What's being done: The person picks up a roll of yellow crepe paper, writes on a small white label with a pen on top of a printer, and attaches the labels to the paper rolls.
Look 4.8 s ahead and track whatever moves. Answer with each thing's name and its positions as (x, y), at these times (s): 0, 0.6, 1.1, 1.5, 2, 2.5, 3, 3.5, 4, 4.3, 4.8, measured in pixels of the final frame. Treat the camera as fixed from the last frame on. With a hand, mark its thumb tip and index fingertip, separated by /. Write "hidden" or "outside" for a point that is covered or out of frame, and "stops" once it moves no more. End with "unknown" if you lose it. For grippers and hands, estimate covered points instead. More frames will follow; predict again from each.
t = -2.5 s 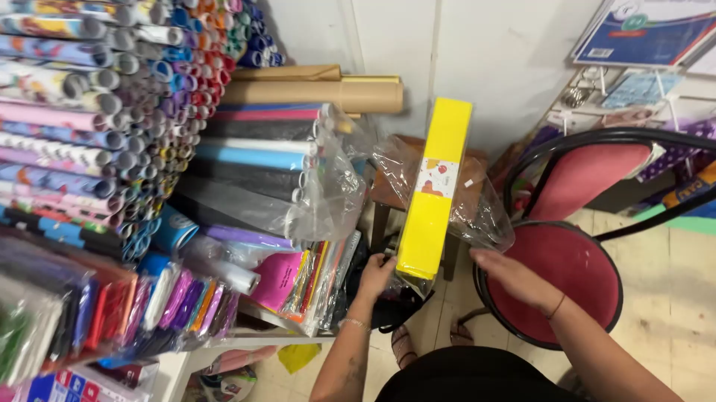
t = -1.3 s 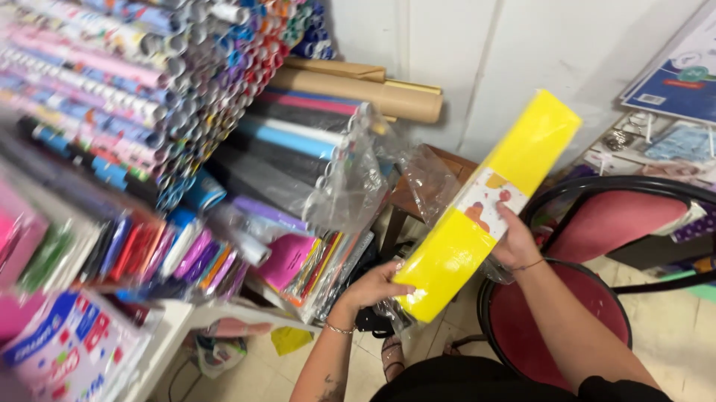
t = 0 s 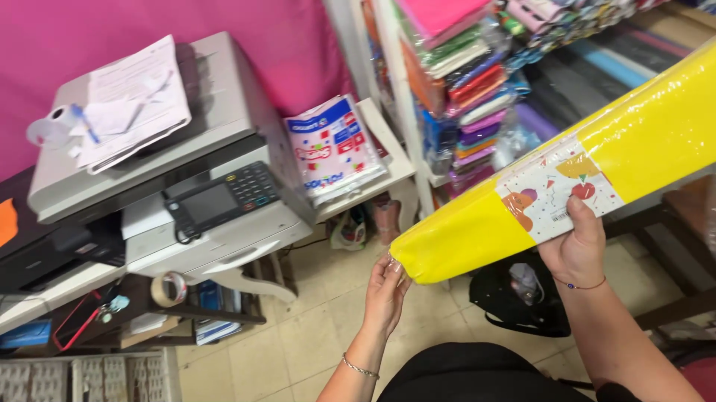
bundle of yellow crepe paper: (556, 192) (482, 194) (491, 203) (499, 200) (470, 238) (440, 239) (401, 259) (397, 245) (332, 261) (324, 272) (341, 242)
clear plastic sleeve: (556, 192) (469, 195) (499, 196) (532, 182) (526, 174) (473, 151) (368, 166) (335, 84) (313, 11) (303, 91) (330, 127)
left hand: (397, 266)/(394, 254) (368, 275)/(365, 258) (369, 283)/(360, 256) (369, 298)/(367, 269) (339, 321)/(359, 299) (378, 323)/(375, 287) (385, 309)/(381, 287) (371, 302)/(361, 269) (324, 296)/(311, 284) (318, 312)/(303, 302) (335, 283)/(321, 271)
right hand: (572, 199)/(577, 163) (519, 188)/(512, 145) (544, 177)/(540, 148) (560, 174)/(555, 147) (543, 185)/(552, 141) (493, 168)/(500, 124) (431, 202)/(422, 145) (408, 124)/(404, 88) (372, 25)/(378, 20) (350, 112)/(349, 109) (345, 147)/(348, 148)

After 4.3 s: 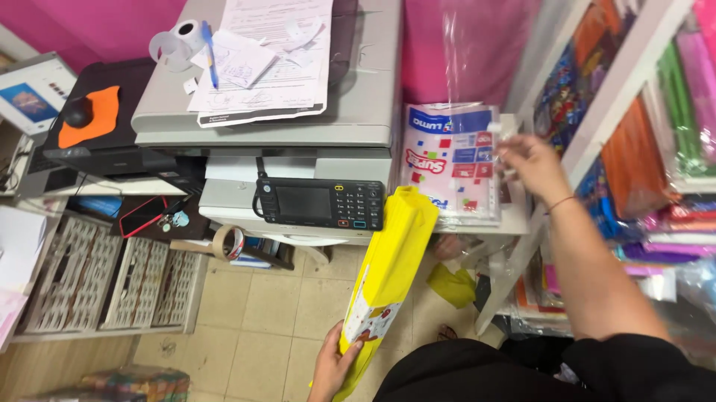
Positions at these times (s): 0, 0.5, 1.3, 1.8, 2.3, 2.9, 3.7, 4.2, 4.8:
bundle of yellow crepe paper: (380, 301) (416, 284) (438, 244) (454, 215) (487, 181) (476, 179) (491, 150) (479, 160) (509, 135)
clear plastic sleeve: (475, 134) (469, 164) (474, 213) (484, 252) (484, 252) (473, 266) (460, 283) (472, 264) (523, 242)
left hand: (359, 343)/(348, 320) (392, 332)/(380, 307) (407, 286)/(397, 265) (441, 253)/(422, 234) (478, 229)/(483, 207) (430, 253)/(414, 255) (440, 248)/(433, 247) (482, 260)/(455, 256) (506, 166)/(455, 130)
right hand: (501, 154)/(499, 147) (465, 175)/(466, 175) (479, 190)/(483, 177) (514, 189)/(514, 171) (484, 187)/(491, 185) (479, 179)/(487, 175) (510, 139)/(495, 142) (532, 138)/(504, 138) (498, 217)/(480, 229)

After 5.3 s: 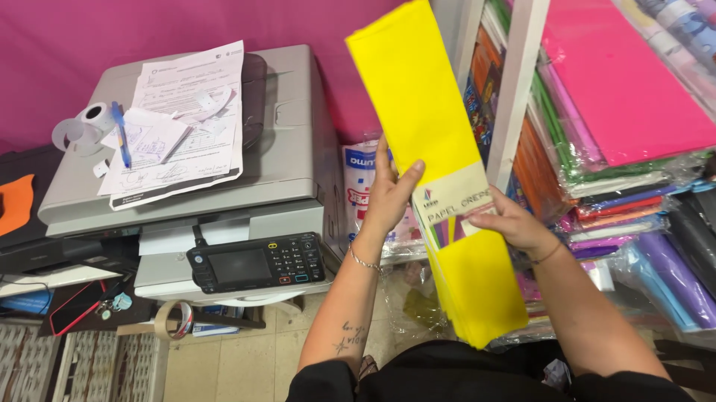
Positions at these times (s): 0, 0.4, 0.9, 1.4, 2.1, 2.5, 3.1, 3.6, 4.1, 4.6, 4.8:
bundle of yellow crepe paper: (447, 190) (409, 200) (402, 197) (375, 207) stops
blue ballpoint pen: (122, 134) (122, 134) (122, 134) (122, 134) (122, 134) (108, 124) (109, 128) (119, 132) stops
small white label strip: (101, 169) (101, 169) (101, 169) (101, 169) (101, 169) (101, 169) (71, 185) stops
left hand: (425, 161)/(388, 131) (425, 251)/(401, 246) (408, 256)/(388, 242) (390, 297)/(390, 280) (92, 259)/(100, 243) (109, 190)/(110, 167) (82, 213)/(54, 181) (84, 205)/(61, 183) stops
right hand: (467, 221)/(460, 184) (404, 207)/(419, 189) (404, 230)/(418, 204) (397, 240)/(391, 232) (161, 257)/(173, 247) (126, 152)/(152, 152) (83, 167)/(87, 161) (107, 177)/(107, 173) stops

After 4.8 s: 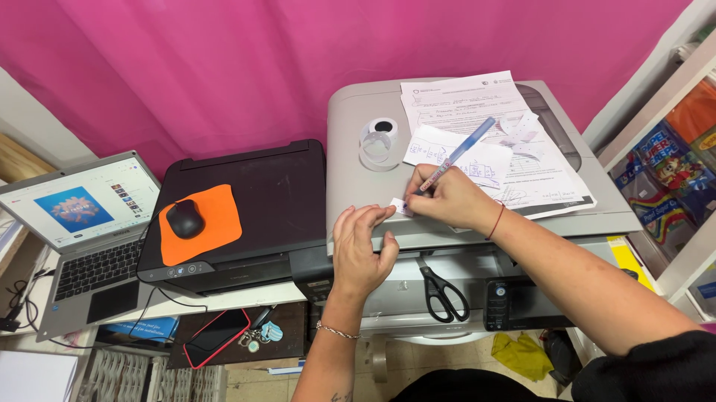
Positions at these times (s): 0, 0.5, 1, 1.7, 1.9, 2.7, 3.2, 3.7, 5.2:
blue ballpoint pen: (453, 159) (455, 141) (439, 153) (438, 155) (439, 152) (452, 140) (408, 157) (419, 167) (419, 167)
small white label strip: (398, 205) (402, 202) (393, 204) (394, 203) (394, 203) (400, 204) (404, 234) (469, 282) outside
left hand: (388, 234)/(385, 212) (381, 232)/(382, 215) (381, 229)/(387, 217) (380, 228)/(387, 219) (380, 229)/(387, 220) (392, 226)/(387, 203) (395, 239)/(398, 230) (461, 305)/(444, 270) (696, 358)/(714, 367)
right hand: (407, 203)/(408, 198) (408, 187)/(406, 183) (396, 200)/(396, 195) (396, 201)/(396, 197) (396, 201)/(397, 196) (397, 180)/(398, 181) (410, 184)/(438, 191) (482, 301)/(479, 291) outside

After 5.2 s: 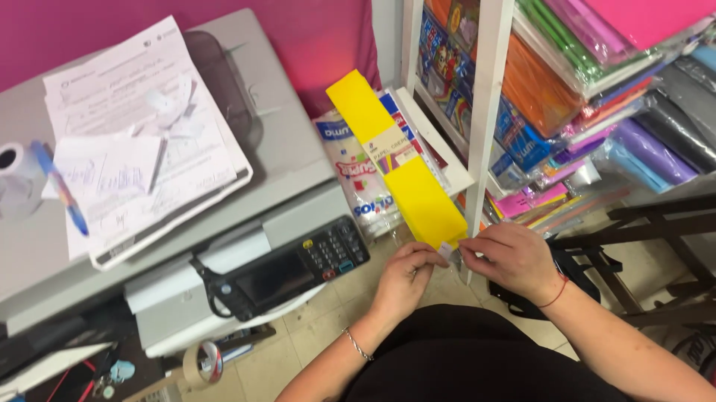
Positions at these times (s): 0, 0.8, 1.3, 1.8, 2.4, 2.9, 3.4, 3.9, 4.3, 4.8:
yellow crepe paper pack: (395, 156) (395, 156) (395, 156) (391, 161) (358, 181) (355, 174) stops
yellow crepe paper pack: hidden hidden hidden hidden (389, 155) (389, 155) (389, 155) (389, 155) (389, 155) (401, 141)
small white label strip: (450, 254) (412, 230) (404, 255) (407, 258) (400, 266) (405, 226) (419, 221) (416, 226) (410, 231) (415, 236)
left hand: (431, 260)/(441, 264) (408, 239)/(416, 223) (400, 264)/(409, 249) (401, 266)/(411, 253) (398, 270)/(403, 259) (409, 234)/(389, 217) (418, 229)/(405, 216) (413, 231)/(404, 224) (406, 237)/(397, 231) (410, 241)/(406, 235)
right hand: (463, 248)/(466, 245) (422, 200)/(423, 199) (385, 155)/(394, 157) (397, 147)/(406, 142) (361, 180)/(360, 160) (413, 219)/(408, 213) (421, 219)/(420, 217) (381, 144)/(385, 141) (388, 129)/(389, 131) (412, 125)/(414, 121)

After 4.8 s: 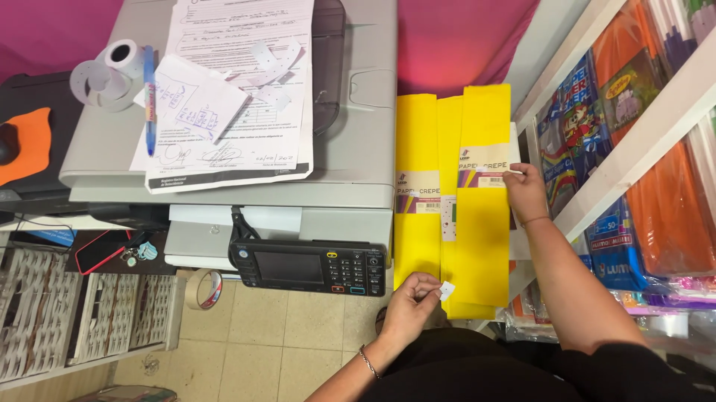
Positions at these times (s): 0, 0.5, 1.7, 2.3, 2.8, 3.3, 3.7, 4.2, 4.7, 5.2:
yellow crepe paper pack: (484, 184) (419, 190) outside outside outside outside outside hidden hidden hidden
small white label strip: (446, 290) (456, 314) (324, 341) (257, 305) hidden hidden hidden hidden hidden hidden
white label backing scraps: (274, 65) (274, 65) (274, 65) (305, 65) (364, 317) outside outside outside outside hidden
left hand: (439, 293)/(438, 285) (445, 319)/(450, 316) (323, 345)/(324, 338) (255, 308)/(254, 301) (324, 89)/(333, 87) (335, 45)/(350, 25) outside outside outside outside
right hand: (505, 172)/(510, 169) (437, 186)/(443, 173) (296, 122)/(271, 81) (327, 72)/(305, 48) (375, 308)/(368, 296) outside outside outside outside outside

